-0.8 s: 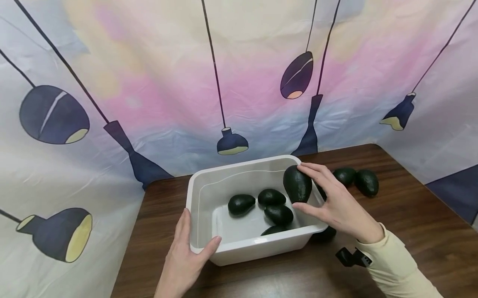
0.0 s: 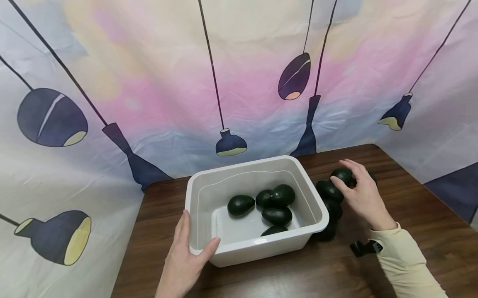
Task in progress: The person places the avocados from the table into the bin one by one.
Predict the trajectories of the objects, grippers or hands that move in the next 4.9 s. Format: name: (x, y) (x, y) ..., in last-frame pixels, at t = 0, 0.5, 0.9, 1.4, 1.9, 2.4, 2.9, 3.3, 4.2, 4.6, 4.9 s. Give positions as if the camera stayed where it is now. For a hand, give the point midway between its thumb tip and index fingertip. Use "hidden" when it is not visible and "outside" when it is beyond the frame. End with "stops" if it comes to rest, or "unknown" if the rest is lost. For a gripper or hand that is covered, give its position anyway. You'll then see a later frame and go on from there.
dark green avocado: (324, 233) (324, 233) (324, 233) (324, 233) (324, 233) (324, 233) (324, 233) (324, 233) (319, 236) (329, 202) (336, 188)
dark green avocado: (334, 210) (334, 210) (332, 207) (329, 206) (331, 206) (336, 198) (337, 193) (338, 215) stops
right hand: (329, 171) (321, 192) (321, 200) (316, 204) (319, 203) (323, 193) (323, 188) (317, 206) (305, 222) (319, 200) (326, 183)

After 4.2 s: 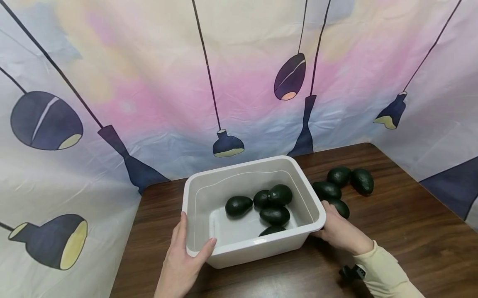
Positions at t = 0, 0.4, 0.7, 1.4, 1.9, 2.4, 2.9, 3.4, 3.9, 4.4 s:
dark green avocado: (317, 235) (326, 201) (333, 186) (315, 182) (298, 188) (291, 224) stops
right hand: (303, 222) (316, 199) (322, 182) (306, 181) (288, 188) (288, 185) (315, 182) (323, 197) (323, 203) (324, 204)

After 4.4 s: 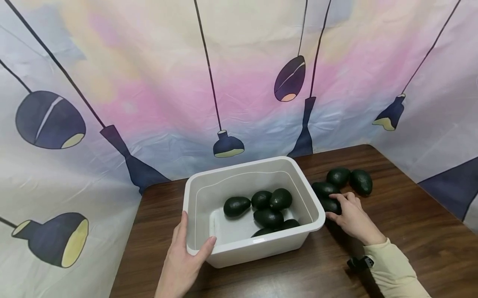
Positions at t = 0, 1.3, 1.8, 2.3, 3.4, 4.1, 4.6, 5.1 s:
dark green avocado: (332, 207) hidden (327, 240) (331, 228) (328, 181) (233, 232) stops
right hand: (323, 205) (322, 182) (315, 211) (323, 227) (321, 182) (298, 187) (347, 165) (359, 172)

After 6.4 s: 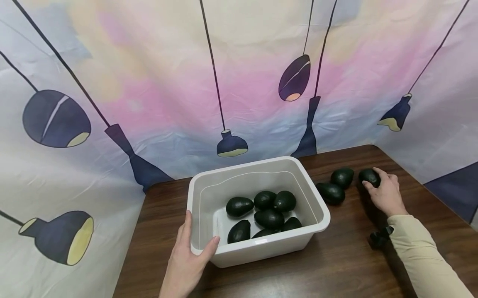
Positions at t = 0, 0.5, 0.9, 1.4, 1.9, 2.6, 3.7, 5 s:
dark green avocado: (370, 179) (372, 166) (366, 157) (350, 156) (330, 168) (234, 226) stops
right hand: (366, 174) (368, 161) (361, 154) (345, 156) (322, 169) (312, 175) (323, 183) (326, 183)

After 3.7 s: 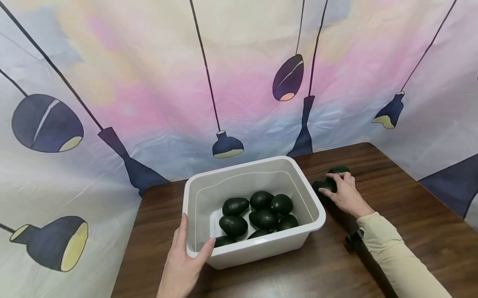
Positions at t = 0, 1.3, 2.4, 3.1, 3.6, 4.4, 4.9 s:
dark green avocado: (325, 189) (328, 185) (326, 166) (267, 222) stops
right hand: (319, 182) (322, 182) (319, 164) (296, 179) (322, 162) (335, 165) (331, 171)

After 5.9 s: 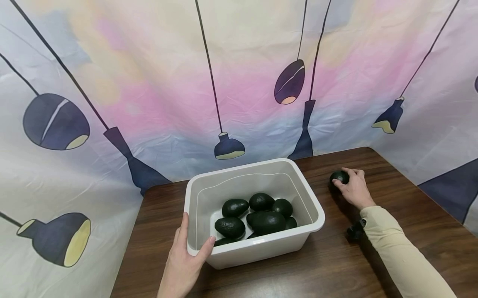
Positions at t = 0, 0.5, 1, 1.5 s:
dark green avocado: (340, 180) (342, 166) (328, 154) (283, 176)
right hand: (334, 173) (336, 160) (322, 154) (278, 179)

